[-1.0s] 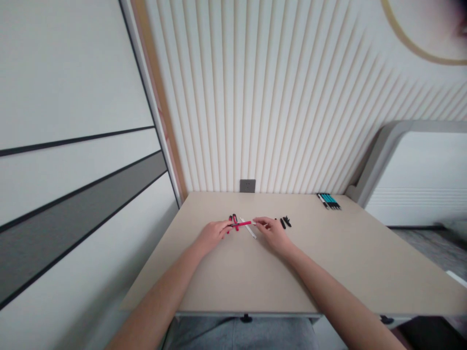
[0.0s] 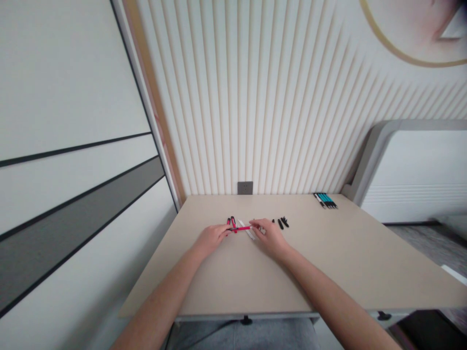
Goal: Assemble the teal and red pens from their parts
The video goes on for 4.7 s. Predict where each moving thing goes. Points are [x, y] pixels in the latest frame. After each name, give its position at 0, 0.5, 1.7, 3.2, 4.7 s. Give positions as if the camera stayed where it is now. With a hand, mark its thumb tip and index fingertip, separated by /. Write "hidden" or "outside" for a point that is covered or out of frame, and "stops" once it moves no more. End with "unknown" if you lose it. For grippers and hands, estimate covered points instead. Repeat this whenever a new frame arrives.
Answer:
red pen barrel: [239, 229] [240, 229] [233, 224] [242, 233] [248, 236]
white ink refill: hidden hidden [249, 230] [258, 234] [263, 239]
right hand: [254, 229]/[249, 224] [252, 230]/[247, 226] [259, 234]/[258, 238] [264, 236]/[258, 237] [260, 241]/[256, 243]

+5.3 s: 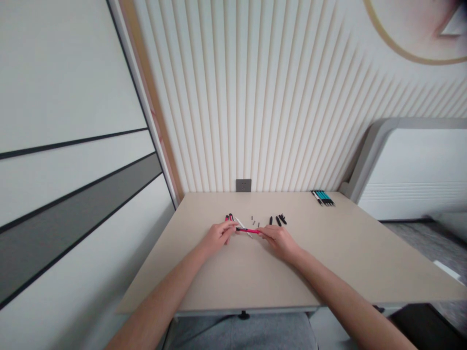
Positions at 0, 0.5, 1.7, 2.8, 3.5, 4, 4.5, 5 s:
left hand: [235, 229]/[239, 227] [233, 230]/[236, 230] [234, 230]/[235, 237] [236, 231]/[237, 235] [236, 233]/[238, 234] [237, 234]/[239, 233] [234, 229]/[236, 231] [235, 231]/[235, 234]
right hand: [261, 235]/[256, 237] [261, 235]/[257, 238] [262, 236]/[257, 238] [261, 234]/[252, 226] [259, 236]/[254, 234] [260, 236]/[255, 237] stops

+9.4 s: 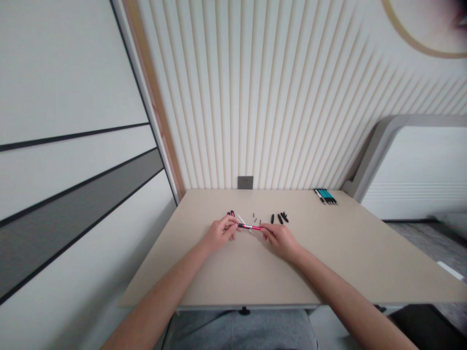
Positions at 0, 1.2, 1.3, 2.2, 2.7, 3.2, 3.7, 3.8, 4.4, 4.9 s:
left hand: [238, 226]/[239, 224] [236, 227]/[238, 226] [236, 227]/[238, 228] [236, 227]/[237, 228] [236, 226]/[236, 234] [236, 228]/[236, 231] [236, 227]/[236, 230] [236, 226]/[235, 232] [235, 226]/[236, 230] [235, 227]/[237, 227]

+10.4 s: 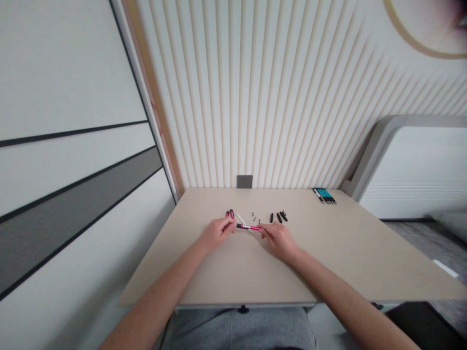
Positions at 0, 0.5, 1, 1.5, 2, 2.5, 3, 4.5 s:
red pen barrel: [247, 227] [248, 226] [244, 224] [245, 227] [238, 219] [236, 217] [248, 223] [248, 224]
left hand: [236, 225]/[235, 231] [235, 225]/[234, 231] [234, 221]/[238, 220] [237, 224]/[239, 222] [231, 214]/[232, 217] [230, 214]/[230, 215] [239, 223]/[241, 220] [245, 231]/[247, 230]
right hand: [261, 230]/[257, 232] [261, 230]/[256, 233] [259, 232]/[251, 229] [258, 235]/[253, 237] [261, 233]/[254, 233] [266, 231]/[263, 231] [257, 228]/[251, 225] [252, 222]/[247, 220]

